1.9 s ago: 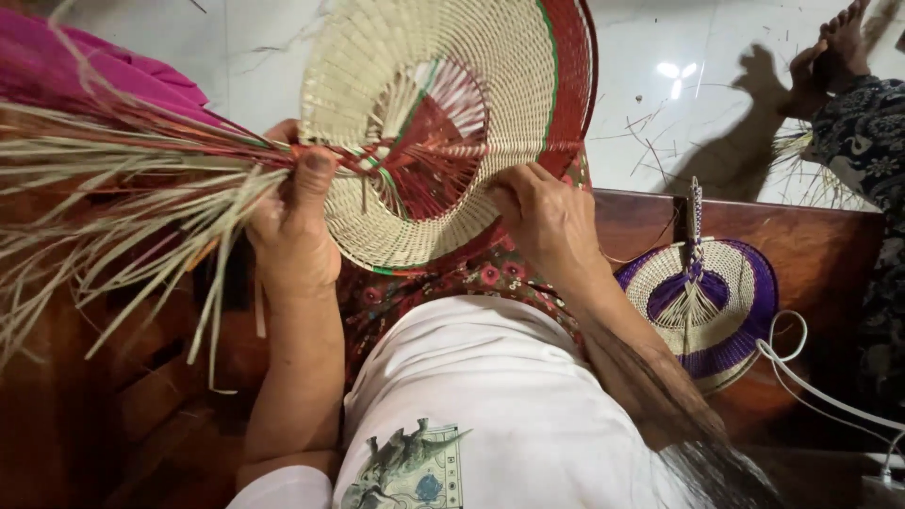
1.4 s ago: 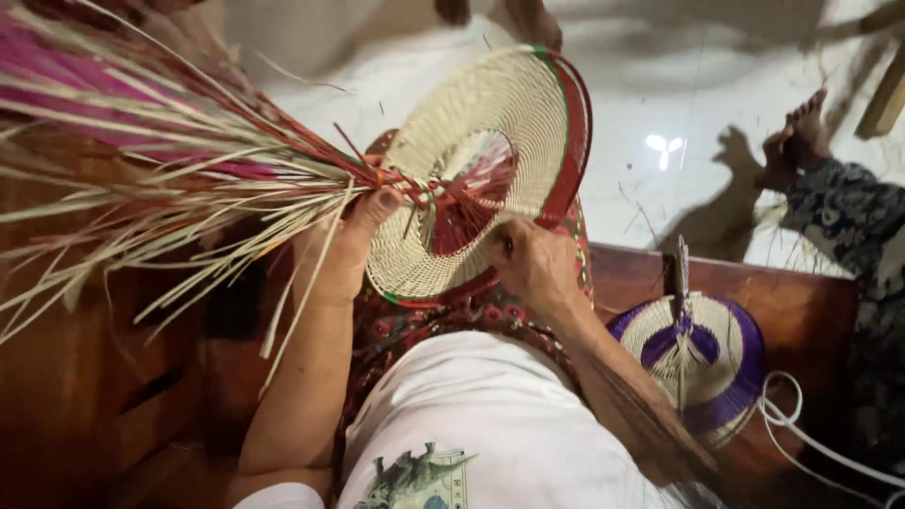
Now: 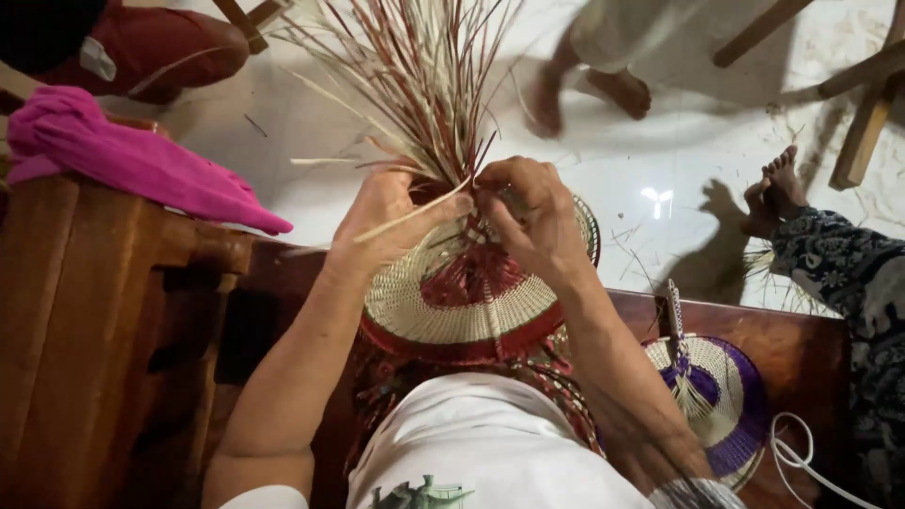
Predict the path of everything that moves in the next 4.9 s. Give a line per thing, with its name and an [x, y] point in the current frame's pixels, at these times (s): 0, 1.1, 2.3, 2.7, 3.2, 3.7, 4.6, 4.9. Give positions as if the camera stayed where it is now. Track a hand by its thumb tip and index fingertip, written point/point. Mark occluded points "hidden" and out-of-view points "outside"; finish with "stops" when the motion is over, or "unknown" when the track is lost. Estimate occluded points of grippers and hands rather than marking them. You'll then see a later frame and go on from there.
red and cream woven fan: [474, 247] [453, 243] [448, 236] [448, 224] [457, 231] [463, 229] [461, 241] [455, 238]
left hand: [460, 182]/[422, 214] [387, 181]/[385, 165] [442, 180]/[439, 172] [454, 169]/[455, 172] [459, 175]/[455, 185] [474, 164]/[457, 181] [467, 181]/[435, 198] [469, 171]/[457, 188]
right hand: [480, 194]/[478, 179] [435, 156]/[436, 163] [471, 168]/[470, 156] [477, 138]/[464, 131] [479, 157]/[468, 144] [479, 193]/[469, 185] [465, 153]/[469, 148] [466, 151]/[467, 157]

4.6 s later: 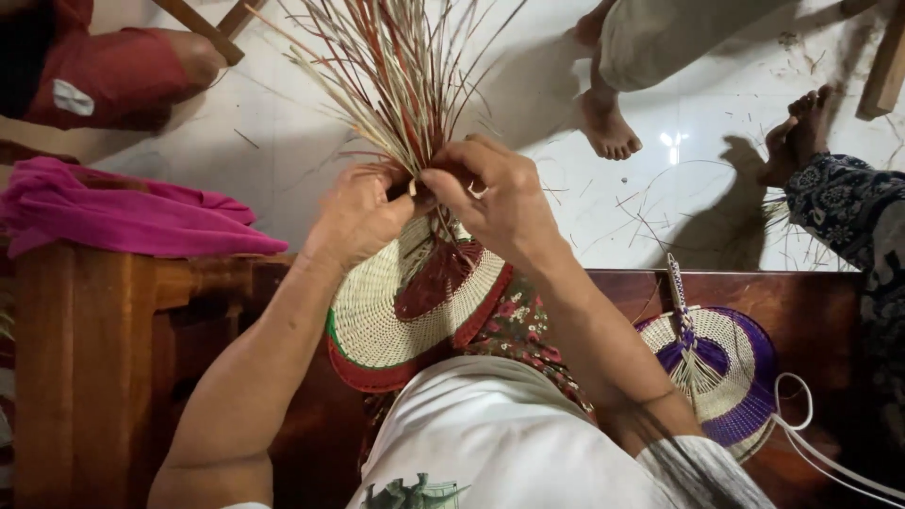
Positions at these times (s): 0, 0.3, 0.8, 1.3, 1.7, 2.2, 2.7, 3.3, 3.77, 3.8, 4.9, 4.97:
red and cream woven fan: [438, 257] [432, 255] [432, 253] [428, 251] [431, 249] [427, 252] [418, 250] [416, 258] [416, 260] [415, 260] [423, 262] [425, 260]
left hand: [436, 197]/[408, 217] [436, 189]/[431, 202] [431, 190]/[418, 202] [424, 195]/[409, 209] [428, 194]/[398, 216] [425, 196]/[415, 206] [400, 184]/[365, 225] [404, 191]/[357, 233] [398, 201]/[401, 187] [398, 202]/[401, 189] [402, 210]/[341, 237] [405, 206]/[344, 240]
right hand: [430, 171]/[435, 163] [431, 169]/[434, 173] [425, 193]/[424, 180] [438, 199]/[432, 194] [445, 181]/[431, 170] [427, 175]/[412, 173] [442, 210]/[437, 205] [435, 249]/[423, 249] [408, 220]/[410, 204] [409, 219]/[412, 204] [444, 203]/[441, 190] [442, 199]/[437, 186]

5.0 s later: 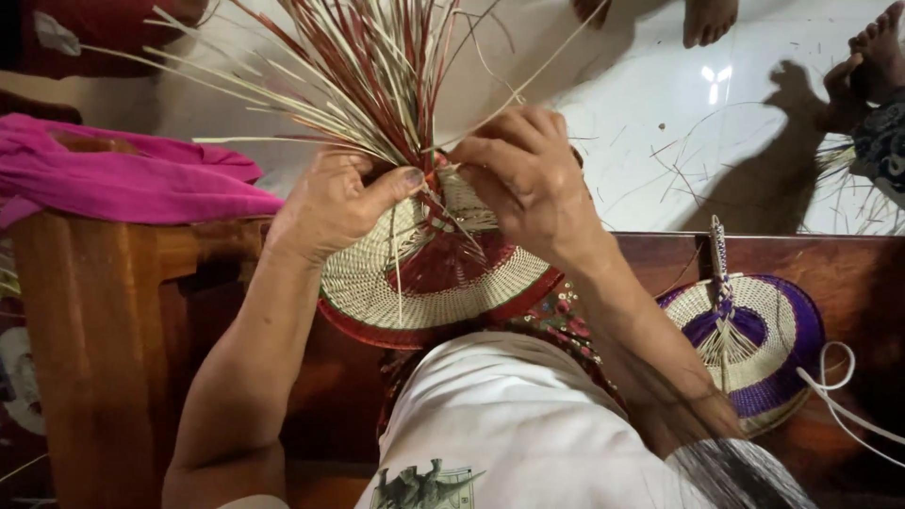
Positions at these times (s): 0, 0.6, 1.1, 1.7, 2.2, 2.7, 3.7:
red and cream woven fan: [443, 240] [453, 222] stops
left hand: [419, 176]/[352, 217] [426, 168]/[411, 187] [444, 165]/[430, 174] [446, 150]/[426, 177] [452, 154]/[405, 170] [436, 157]/[411, 180] [444, 154]/[451, 151]
right hand: [462, 170]/[456, 155] [441, 123]/[451, 131] [468, 83]/[453, 83] [464, 136]/[453, 126] [476, 174]/[474, 178] [459, 119]/[447, 113] [449, 142]/[429, 128]

